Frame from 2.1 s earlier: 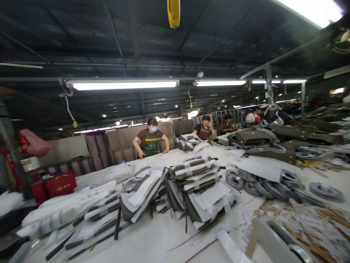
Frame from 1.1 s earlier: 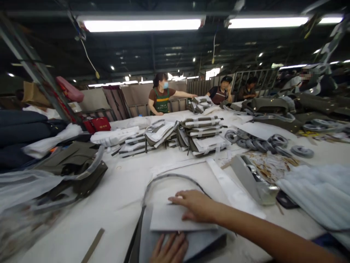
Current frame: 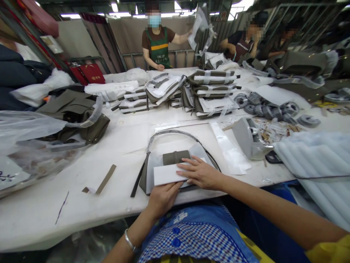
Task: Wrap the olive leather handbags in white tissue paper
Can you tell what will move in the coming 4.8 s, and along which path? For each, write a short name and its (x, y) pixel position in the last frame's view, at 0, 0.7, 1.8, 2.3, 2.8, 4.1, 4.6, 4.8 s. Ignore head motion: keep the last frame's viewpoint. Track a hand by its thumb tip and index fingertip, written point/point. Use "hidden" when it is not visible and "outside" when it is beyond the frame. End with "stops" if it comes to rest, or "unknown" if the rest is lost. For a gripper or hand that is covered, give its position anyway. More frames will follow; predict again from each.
flat white foam pad: (176, 173) (181, 172) hidden hidden (183, 171) stops
white foam roll: hidden hidden hidden outside (307, 213) hidden hidden hidden
left hand: (177, 190)/(183, 183) (185, 184)/(189, 169) unknown
right hand: (188, 182)/(178, 173) (225, 162)/(220, 161) outside outside (318, 233)/(300, 214) unknown

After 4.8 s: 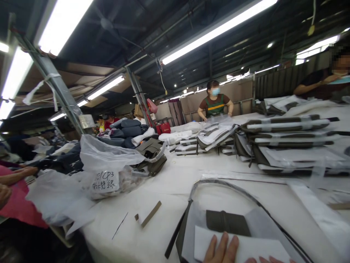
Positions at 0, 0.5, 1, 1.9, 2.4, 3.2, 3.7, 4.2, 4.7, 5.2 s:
olive handbag in tissue paper: (230, 243) (231, 247) (229, 250) (229, 238) (226, 234) (225, 229) (223, 235) (221, 236) (220, 240) (223, 240)
flat white foam pad: (239, 250) (239, 253) (233, 252) (220, 230) (217, 225) (217, 221) (221, 230) (227, 239) (224, 249) (227, 246)
white foam roll: hidden hidden hidden (259, 253) (253, 248) (252, 242) (266, 260) hidden hidden hidden

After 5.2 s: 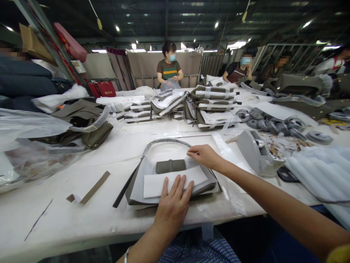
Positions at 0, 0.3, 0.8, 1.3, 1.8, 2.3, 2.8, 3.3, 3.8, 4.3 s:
translucent white wrapping strip: (203, 205) (203, 204) (204, 204) (189, 145) (197, 176) (203, 209) (202, 207) (209, 218) (208, 221) (210, 223)
left hand: (190, 200)/(193, 183) (191, 200)/(193, 182) (190, 200)/(193, 183) (191, 200)/(192, 182) (186, 196)/(192, 179) (191, 199)/(198, 184) (191, 198)/(200, 184) (191, 198)/(201, 185) stops
right hand: (189, 155)/(188, 158) (179, 155)/(183, 150) (181, 142)/(181, 143) (191, 132)/(189, 134) (206, 191)/(195, 188) (212, 222)/(206, 209) (214, 216)/(207, 218) (216, 220)/(205, 215) (216, 223)/(204, 221) (218, 227)/(207, 224)

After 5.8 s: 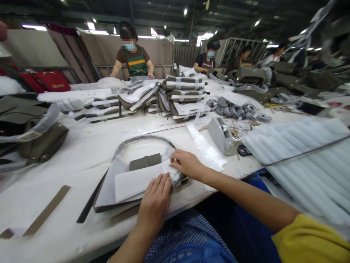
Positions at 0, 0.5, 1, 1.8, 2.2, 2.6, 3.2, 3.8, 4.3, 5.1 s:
piece of clear tape: hidden hidden (231, 128) (247, 156) (232, 178) (177, 176) (168, 172) (168, 171) (168, 168) hidden
left hand: (167, 190)/(172, 178) (166, 190)/(172, 177) (165, 191)/(172, 178) (167, 191)/(172, 177) (166, 190)/(173, 179) (167, 189)/(172, 178) (172, 194)/(171, 179) (172, 186)/(171, 179) stops
right hand: (173, 164)/(174, 163) (227, 127)/(230, 133) (234, 121)/(235, 125) (247, 157)/(246, 158) (235, 180)/(231, 177) (181, 189)/(186, 182) (175, 186)/(174, 179) (177, 172)/(178, 174) (170, 174)/(170, 166) (167, 172)/(155, 153)

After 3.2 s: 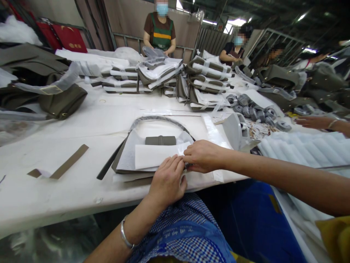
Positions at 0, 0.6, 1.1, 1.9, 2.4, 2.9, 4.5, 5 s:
olive handbag in tissue paper: (157, 153) (158, 154) (159, 154) (160, 153) (161, 152) (161, 152) (159, 142) (162, 136)
flat white foam pad: (162, 156) (162, 155) (162, 156) (162, 155) (163, 155) (164, 154) (157, 137) (159, 130)
translucent white wrapping strip: (183, 153) (185, 157) (187, 158) (186, 156) (185, 153) (186, 160) (179, 132) (180, 127)
left hand: (184, 175)/(186, 161) (185, 168)/(185, 161) (183, 167)/(185, 160) (187, 166)/(189, 158) unknown
right hand: (188, 169)/(188, 162) (192, 156)/(193, 159) (183, 157)/(184, 150) (181, 155)/(171, 134) (178, 141)/(171, 134) (188, 167)/(175, 151) (190, 155)/(184, 149) (216, 145)/(217, 134)

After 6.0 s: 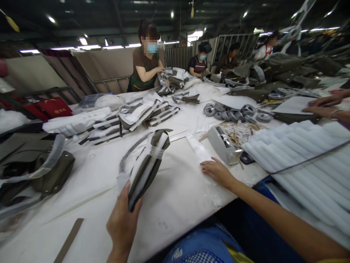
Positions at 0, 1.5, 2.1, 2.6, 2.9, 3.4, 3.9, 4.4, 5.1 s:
olive handbag in tissue paper: (145, 167) (146, 165) (175, 174) (180, 186) (178, 186) (179, 186) (180, 184) (179, 184) (184, 181)
flat white foam pad: (138, 162) (139, 162) (178, 172) (185, 189) (183, 189) (184, 188) (183, 187) (183, 187) (186, 184)
translucent white wrapping strip: (155, 151) (155, 151) (194, 163) (205, 181) (203, 180) (204, 181) (203, 179) (204, 181) (204, 178)
translucent white wrapping strip: (200, 153) (209, 213) (180, 202) (160, 170) (157, 168) (153, 169) (158, 167) (154, 167) (173, 197)
left hand: (137, 195)/(126, 182) (138, 193)/(127, 180) (161, 198)/(166, 185) (172, 213)/(180, 202) (171, 213)/(179, 201) (172, 212)/(179, 201) (172, 211)/(179, 200) (171, 211)/(178, 199) (168, 212)/(170, 202)
right hand: (204, 172)/(200, 170) (177, 198)/(175, 177) (183, 207)/(177, 200) (157, 165)/(168, 169) (151, 168)/(156, 170) (153, 166)/(150, 165) (152, 161)/(155, 162) (153, 167)/(150, 156) (181, 200)/(169, 205)

